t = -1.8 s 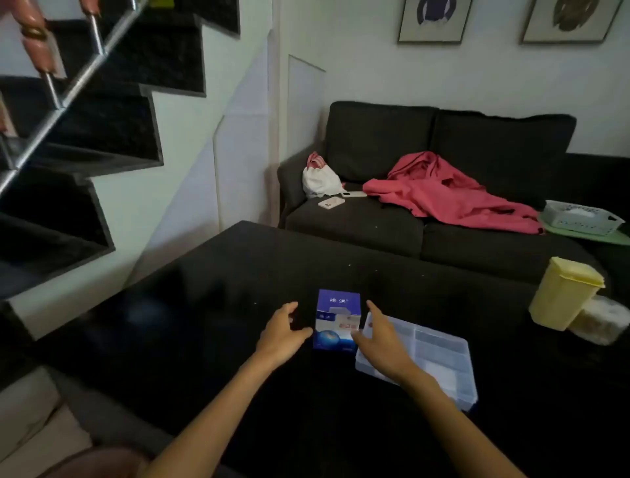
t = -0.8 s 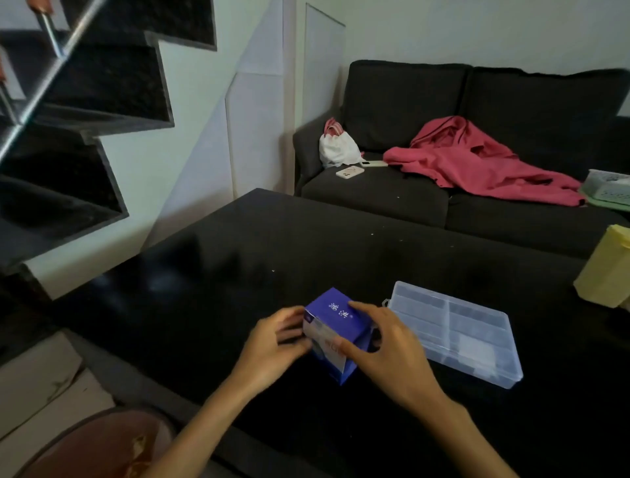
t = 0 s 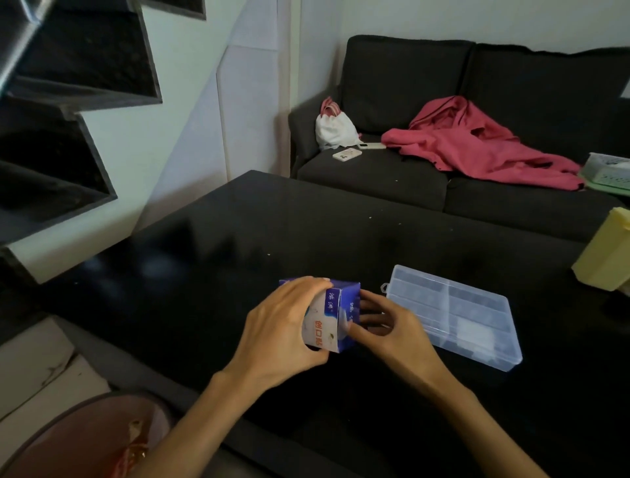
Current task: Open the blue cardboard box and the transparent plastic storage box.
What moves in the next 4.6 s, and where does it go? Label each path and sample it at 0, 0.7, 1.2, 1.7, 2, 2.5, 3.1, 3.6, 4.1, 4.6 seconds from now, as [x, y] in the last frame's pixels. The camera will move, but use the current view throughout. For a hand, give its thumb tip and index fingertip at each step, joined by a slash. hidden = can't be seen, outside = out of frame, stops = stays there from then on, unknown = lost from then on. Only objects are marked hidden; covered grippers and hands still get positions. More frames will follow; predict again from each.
blue cardboard band-aid box: [330, 315] [333, 321] [344, 318] [336, 321] [324, 295] [322, 288] stops
transparent plastic storage box: [453, 316] [453, 316] [453, 316] [453, 316] [453, 316] [445, 311] [433, 327] [423, 314] [421, 318] [431, 322]
left hand: [335, 350]/[326, 279] [335, 353]/[332, 285] [368, 333]/[323, 283] [298, 287]/[303, 290] [290, 270]/[286, 269] [278, 248]/[250, 255] [410, 345]/[416, 319] [401, 339]/[414, 317] [381, 344]/[401, 314] [410, 356]/[409, 316]
right hand: [343, 324]/[355, 284] [352, 318]/[364, 282] [384, 288]/[379, 299] [351, 291]/[368, 284] [365, 272]/[358, 270] [444, 297]/[451, 279] [483, 335]/[475, 367] [454, 336]/[446, 351] [451, 343]/[445, 361] [467, 340]/[457, 352]

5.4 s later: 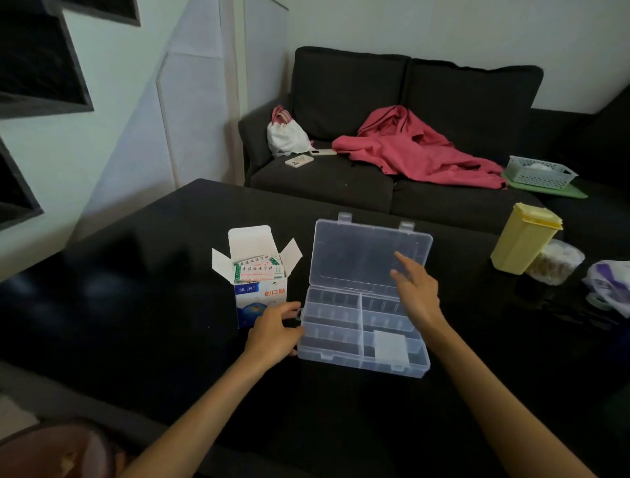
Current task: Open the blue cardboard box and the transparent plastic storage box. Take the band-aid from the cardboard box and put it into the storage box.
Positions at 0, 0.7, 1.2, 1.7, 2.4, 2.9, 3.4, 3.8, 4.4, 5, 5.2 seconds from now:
transparent plastic storage box: [362, 323] [352, 339] stops
small bunch of wrapped band-aids: hidden hidden [256, 270] [261, 252] [314, 287] [324, 295] [356, 283] [328, 316] [326, 335] stops
left hand: [311, 326]/[300, 298] [269, 288]/[261, 310] [236, 277]/[239, 269] [233, 274]/[228, 263] [298, 264]/[309, 283] [314, 291]/[317, 278] [312, 319]/[313, 301] [317, 326]/[306, 292] [323, 332]/[326, 314] [319, 339]/[319, 328] [319, 338]/[319, 326]
right hand: [393, 265]/[396, 250] [345, 246]/[348, 232] [259, 274]/[253, 259] [265, 249]/[260, 240] [344, 309]/[330, 280] [338, 282]/[329, 263] [370, 287]/[363, 270] [342, 307]/[329, 300] [334, 320]/[328, 320] [345, 316]/[334, 317] [343, 319]/[336, 321]

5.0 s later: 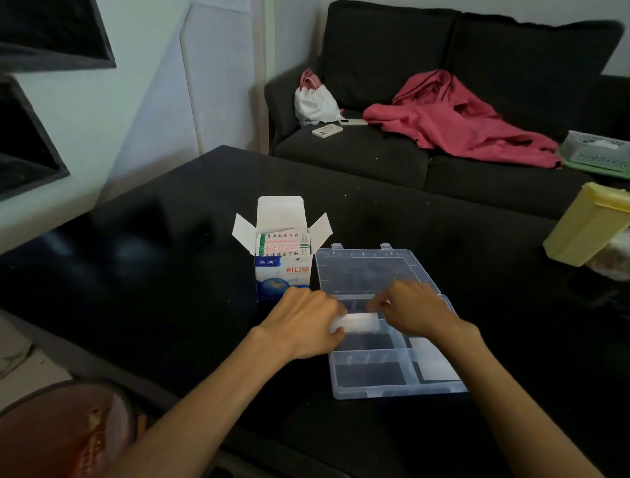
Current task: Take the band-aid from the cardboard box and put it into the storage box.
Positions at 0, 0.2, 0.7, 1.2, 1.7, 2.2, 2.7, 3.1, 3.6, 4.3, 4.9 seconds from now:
small bunch of wrapped band-aids: hidden hidden hidden hidden [274, 245] [317, 205] [337, 275] [361, 289] [368, 290] [388, 291] [406, 275]
green-and-white wrapped band-aids: hidden hidden hidden hidden hidden hidden hidden hidden hidden [350, 277] [349, 252]
left hand: [347, 324]/[348, 312] [348, 323]/[347, 309] [280, 236]/[278, 216] [264, 248]/[259, 233] [264, 246]/[260, 234] [273, 213]/[276, 233] [325, 276]/[331, 264] [343, 270]/[348, 278] [344, 289]/[348, 269] [335, 281]/[336, 264] [329, 264]/[334, 256]
right hand: [376, 300]/[363, 301] [374, 304]/[365, 304] [336, 214]/[328, 204] [279, 248]/[275, 230] [280, 242]/[274, 231] [333, 208]/[328, 192] [350, 283]/[347, 262] [373, 284]/[369, 273] [384, 292]/[382, 272] [398, 291]/[397, 270] [413, 281]/[412, 263]

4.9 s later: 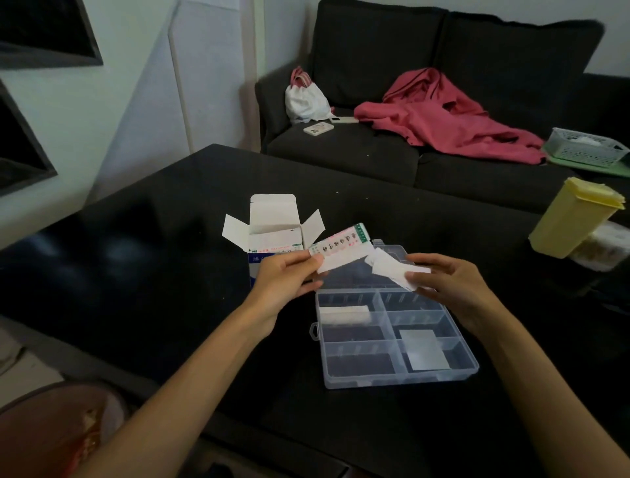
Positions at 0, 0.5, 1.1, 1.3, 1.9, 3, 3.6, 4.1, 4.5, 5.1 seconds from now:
small bunch of wrapped band-aids: [397, 269] [349, 300] [344, 312] [346, 312] [346, 312] hidden hidden hidden hidden hidden
green-and-white wrapped band-aids: [341, 247] [334, 235] [328, 241] [329, 247] [351, 285] [348, 311] [354, 312] [351, 313] [348, 306] [348, 306]
left hand: [321, 259]/[327, 251] [313, 244]/[317, 234] [306, 248]/[310, 236] [308, 251]/[313, 243] [340, 279]/[344, 268] [340, 292]/[341, 290] [345, 298]/[334, 307] [336, 299]/[338, 303] [327, 262]/[327, 250] [255, 243]/[258, 228]
right hand: [403, 275]/[402, 257] [360, 290]/[344, 284] [346, 302]/[339, 297] [354, 279]/[348, 275] [366, 267]/[366, 275] [351, 297]/[358, 296] [363, 301]/[371, 299] [363, 300]/[364, 300] [374, 288]/[369, 287] [284, 246]/[285, 236]

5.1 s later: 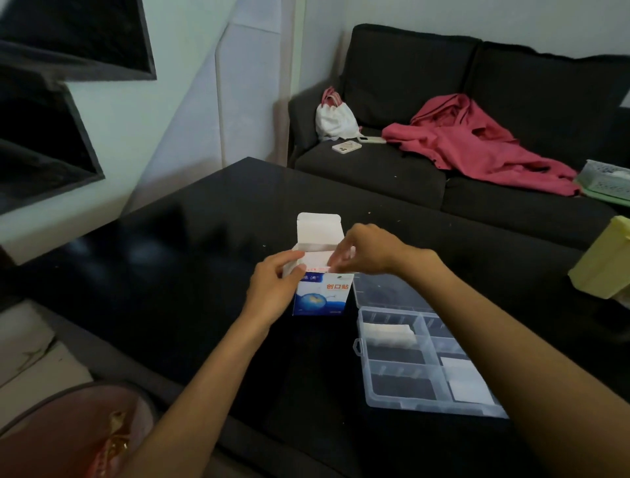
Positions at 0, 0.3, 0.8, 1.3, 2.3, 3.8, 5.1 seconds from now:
blue cardboard band-aid box: [323, 285] [328, 284] [344, 278] stops
small bunch of wrapped band-aids: hidden [327, 265] [351, 225] [390, 307] [414, 304] [389, 331] [388, 335]
green-and-white wrapped band-aids: hidden hidden hidden hidden [404, 333] [374, 294] [369, 292]
left hand: [300, 262]/[302, 247] [305, 260]/[306, 244] [317, 247]/[295, 218] [381, 304]/[381, 297] [390, 326]/[391, 312] [363, 288]/[365, 271] [352, 288]/[351, 268]
right hand: [328, 267]/[328, 257] [336, 266]/[335, 258] [357, 234]/[354, 234] [404, 325]/[402, 315] [417, 307]/[413, 310] [382, 323]/[387, 317] [405, 315]/[387, 311]

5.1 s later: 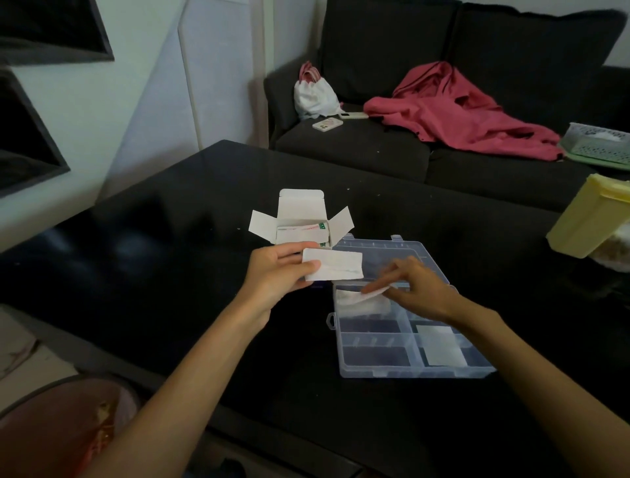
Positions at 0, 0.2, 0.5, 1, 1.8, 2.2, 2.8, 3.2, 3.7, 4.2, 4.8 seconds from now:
green-and-white wrapped band-aids: [333, 264] [333, 264] [356, 277] [366, 292] [373, 303] [367, 303] [367, 304] [367, 305] [360, 304] stops
small bunch of wrapped band-aids: hidden hidden hidden hidden hidden hidden hidden hidden hidden [298, 237] [333, 192]
left hand: [319, 263]/[318, 242] [320, 262]/[319, 242] [341, 275]/[340, 254] [345, 283]/[355, 266] [358, 288]/[354, 284] [351, 285]/[345, 284] [347, 285]/[340, 281] [344, 285]/[343, 282] [285, 235]/[280, 217] [279, 246]/[278, 230] [292, 229]/[273, 219]
right hand: [379, 286]/[360, 284] [394, 282]/[358, 287] [374, 255]/[362, 256] [374, 288]/[369, 281] [388, 287]/[394, 282] [373, 293]/[387, 285] [372, 292]/[383, 288] [377, 294]/[389, 280] [340, 200]/[335, 195] [302, 241]/[303, 229] [338, 204]/[332, 194]

